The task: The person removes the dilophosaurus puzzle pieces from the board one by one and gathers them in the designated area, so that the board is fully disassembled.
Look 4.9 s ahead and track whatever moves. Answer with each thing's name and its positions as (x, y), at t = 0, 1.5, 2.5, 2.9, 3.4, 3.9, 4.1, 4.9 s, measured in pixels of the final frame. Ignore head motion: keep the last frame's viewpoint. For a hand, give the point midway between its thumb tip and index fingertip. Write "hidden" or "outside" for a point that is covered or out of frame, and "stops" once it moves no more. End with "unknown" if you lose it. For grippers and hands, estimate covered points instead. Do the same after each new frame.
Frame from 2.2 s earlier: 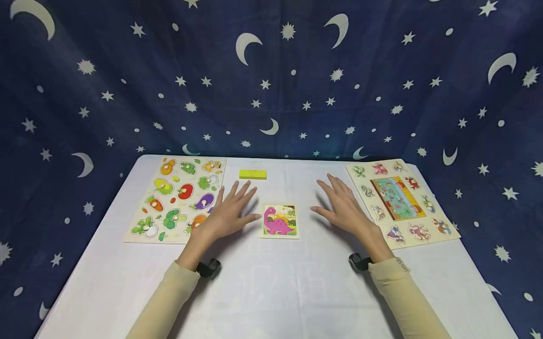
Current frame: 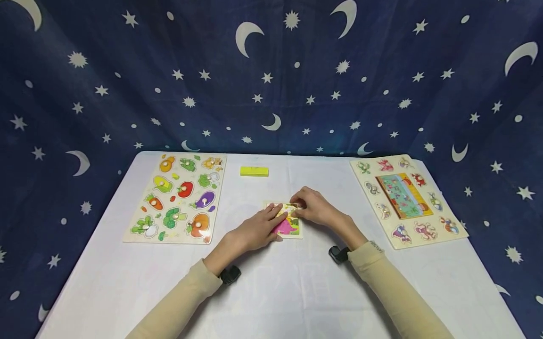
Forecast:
cream and dark green foliage corner puzzle piece: (294, 207) (297, 205) (344, 202) stops
right hand: (293, 211) (297, 202) (345, 198) (348, 200) (336, 196) (311, 201) (302, 202) (287, 208)

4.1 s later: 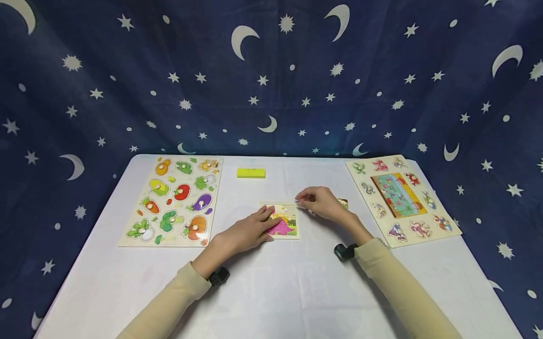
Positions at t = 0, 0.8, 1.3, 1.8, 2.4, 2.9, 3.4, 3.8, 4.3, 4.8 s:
cream puzzle piece with pink tab: (280, 209) (280, 209) (280, 208) (279, 207) (278, 207) (290, 201) (317, 202) (323, 202) stops
right hand: (299, 203) (284, 209) (284, 210) (284, 208) (284, 207) (296, 199) (322, 199) (328, 199) (331, 199) (311, 198)

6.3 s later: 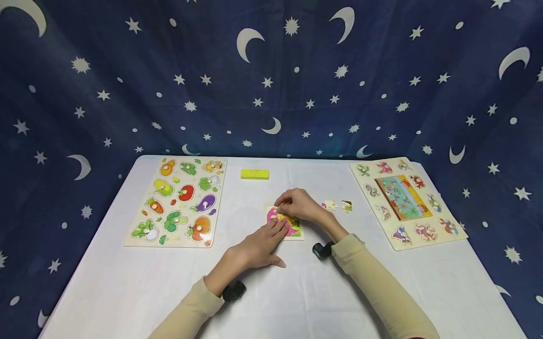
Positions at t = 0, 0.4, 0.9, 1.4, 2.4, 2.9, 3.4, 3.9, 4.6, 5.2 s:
pink dinosaur head puzzle piece: (272, 212) (272, 212) (272, 211) (272, 212) (303, 199) (317, 203) (316, 204) hidden hidden hidden
right hand: (278, 209) (277, 210) (277, 211) (275, 214) (304, 195) (316, 198) (316, 200) (307, 207) (293, 221) (294, 221)

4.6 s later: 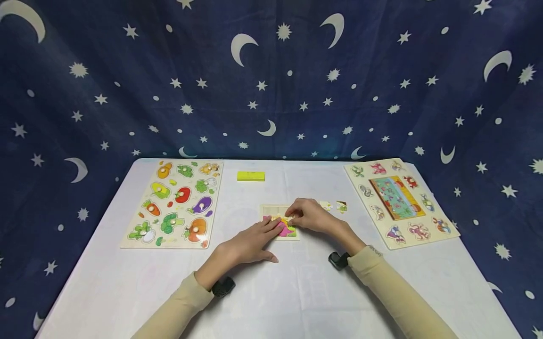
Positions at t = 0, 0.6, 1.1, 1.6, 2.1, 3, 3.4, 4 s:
yellow and green puzzle piece: (290, 221) (290, 221) (293, 218) (289, 220) (290, 221) (326, 215) (345, 219) (345, 220)
right hand: (288, 221) (290, 222) (295, 215) (290, 219) (292, 220) (330, 213) (350, 215) (349, 218)

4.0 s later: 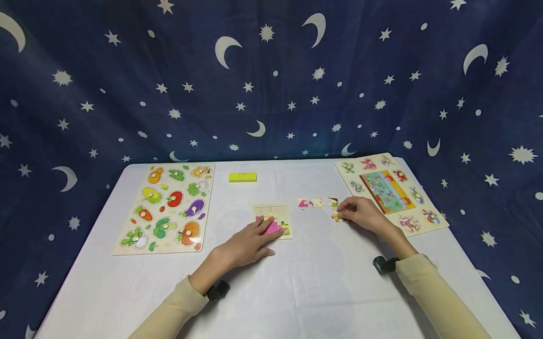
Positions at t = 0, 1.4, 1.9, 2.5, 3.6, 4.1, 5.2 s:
pink and yellow center puzzle piece: (274, 222) (274, 222) (274, 222) (272, 222) (272, 222) (271, 222) (318, 219)
right hand: (341, 214) (275, 211) (273, 216) (274, 217) (273, 216) (274, 215) (321, 211)

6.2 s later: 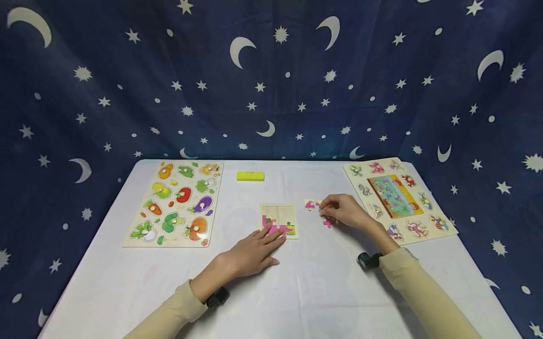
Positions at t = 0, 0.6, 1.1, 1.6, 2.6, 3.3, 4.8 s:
pink dinosaur neck puzzle piece: (266, 220) (266, 220) (266, 220) (267, 220) (296, 212) (312, 219) hidden
right hand: (323, 212) (285, 214) (272, 218) (272, 220) (300, 211) (316, 217) (292, 227)

